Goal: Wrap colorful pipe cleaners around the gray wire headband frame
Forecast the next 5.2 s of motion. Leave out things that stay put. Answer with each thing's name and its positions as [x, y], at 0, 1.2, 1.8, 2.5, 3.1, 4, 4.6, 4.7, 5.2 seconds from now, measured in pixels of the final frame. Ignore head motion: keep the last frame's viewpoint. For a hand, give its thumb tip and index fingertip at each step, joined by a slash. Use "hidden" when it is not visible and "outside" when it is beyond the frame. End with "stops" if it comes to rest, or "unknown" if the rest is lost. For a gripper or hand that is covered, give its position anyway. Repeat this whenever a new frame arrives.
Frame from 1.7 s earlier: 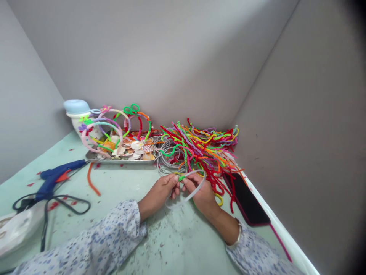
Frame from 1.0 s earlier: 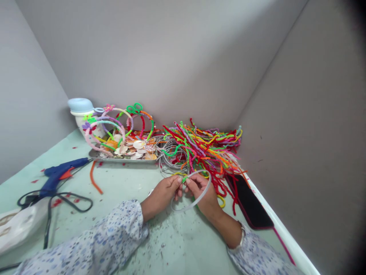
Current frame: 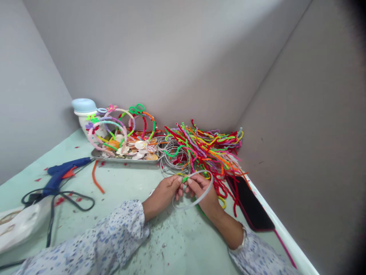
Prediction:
gray wire headband with green-wrapped tip: [194, 191] [204, 199] [202, 201] [196, 198] [192, 194] stops
right hand: [188, 179]/[185, 184] [189, 178]/[189, 185] [194, 175]/[189, 179] [187, 161]/[189, 161] [207, 135]/[208, 146] [223, 132]/[229, 145] [216, 142]/[221, 152] [210, 145]/[213, 152] [211, 151]/[211, 155]

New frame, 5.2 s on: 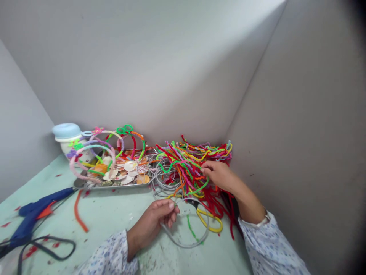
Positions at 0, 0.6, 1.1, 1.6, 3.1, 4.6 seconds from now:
gray wire headband with green-wrapped tip: [187, 223] [186, 224] [185, 225] [186, 225] [186, 225] [187, 231]
pink pipe cleaner: hidden hidden hidden hidden [196, 157] [185, 187]
left hand: [176, 204]/[178, 211] [176, 202]/[179, 209] [177, 205]/[175, 213] [176, 207]/[176, 212] [177, 205]/[176, 213] [185, 185]/[186, 186]
right hand: [202, 169]/[203, 175] [207, 164]/[209, 170] [202, 172]/[199, 173] [213, 162]/[212, 164] [204, 159]/[205, 166] [190, 194]/[189, 198]

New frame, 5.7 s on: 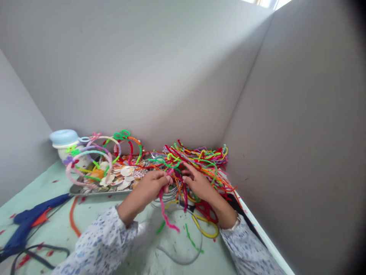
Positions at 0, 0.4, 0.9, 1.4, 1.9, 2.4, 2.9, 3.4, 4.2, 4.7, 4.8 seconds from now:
pink pipe cleaner: [165, 183] [151, 163] [151, 161] [169, 190] [147, 182] [166, 169] [198, 200] [201, 203] [204, 203] stops
left hand: [172, 178]/[171, 185] [157, 166]/[151, 173] [155, 163]/[150, 172] [172, 192]/[168, 201] [150, 191]/[142, 201] [170, 173]/[169, 182] [195, 223]/[190, 224] [175, 220]/[174, 224] [169, 215]/[174, 217] [176, 221]/[171, 231] [175, 223]/[170, 233]
right hand: [184, 178]/[182, 162] [185, 176]/[185, 161] [183, 177]/[183, 162] [171, 190]/[158, 178] [173, 176]/[168, 168] [187, 182]/[180, 169] [203, 194]/[198, 195] [205, 199]/[201, 203] [202, 202]/[194, 206] [208, 195]/[201, 199] [208, 195]/[201, 198]

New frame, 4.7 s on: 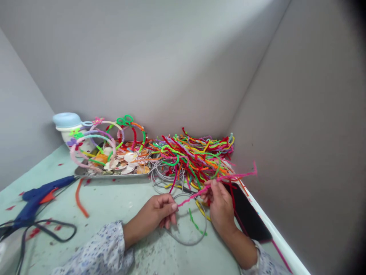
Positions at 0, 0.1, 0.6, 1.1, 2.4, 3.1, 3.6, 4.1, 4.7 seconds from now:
pink pipe cleaner: [210, 186] [210, 186] [196, 182] [207, 186] [212, 188] [212, 188] [215, 184] [211, 186] [209, 184]
left hand: [180, 204]/[174, 213] [179, 205]/[173, 215] [180, 203]/[176, 215] [181, 216]/[176, 228] [187, 222]/[186, 225] [188, 220]/[184, 224] [184, 215]/[184, 220] [187, 223]/[185, 225] [185, 219]/[185, 223]
right hand: [213, 181]/[205, 185] [214, 180]/[206, 184] [185, 202]/[180, 200] [184, 207]/[183, 210] [189, 207]/[190, 213] [192, 204]/[192, 213] [191, 203]/[191, 210] [191, 205]/[192, 212] [190, 207]/[189, 209]

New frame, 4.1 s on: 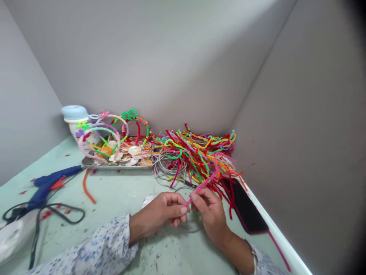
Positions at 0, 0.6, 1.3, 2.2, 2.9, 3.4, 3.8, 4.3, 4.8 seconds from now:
pink pipe cleaner: [213, 177] [210, 176] [216, 182] [217, 185] [212, 182] [216, 183] stops
left hand: [189, 209]/[187, 212] [187, 206]/[187, 210] [183, 200]/[181, 206] [179, 197]/[179, 201] [185, 205]/[187, 213] [183, 200]/[184, 205] [183, 195]/[185, 206] [183, 200]/[187, 207] [180, 202]/[182, 204]
right hand: [193, 194]/[193, 201] [192, 196]/[190, 198] [198, 186]/[197, 191] [197, 181]/[199, 196] [194, 187]/[194, 195] [194, 184]/[198, 199] [195, 183]/[198, 198] [197, 185]/[197, 194] [197, 184]/[200, 198]

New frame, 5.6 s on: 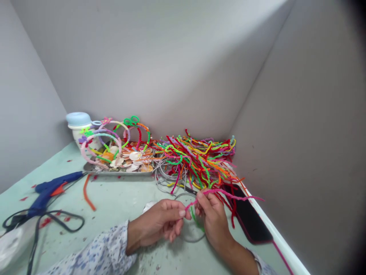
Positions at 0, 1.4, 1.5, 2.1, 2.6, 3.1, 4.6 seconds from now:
pink pipe cleaner: [221, 192] [219, 194] [215, 193] [217, 192] [216, 194] stops
right hand: [199, 192]/[199, 205] [192, 195]/[195, 210] [192, 196]/[193, 209] [195, 194]/[195, 200] [187, 202]/[187, 209] [195, 193]/[194, 203] [189, 199]/[192, 212]

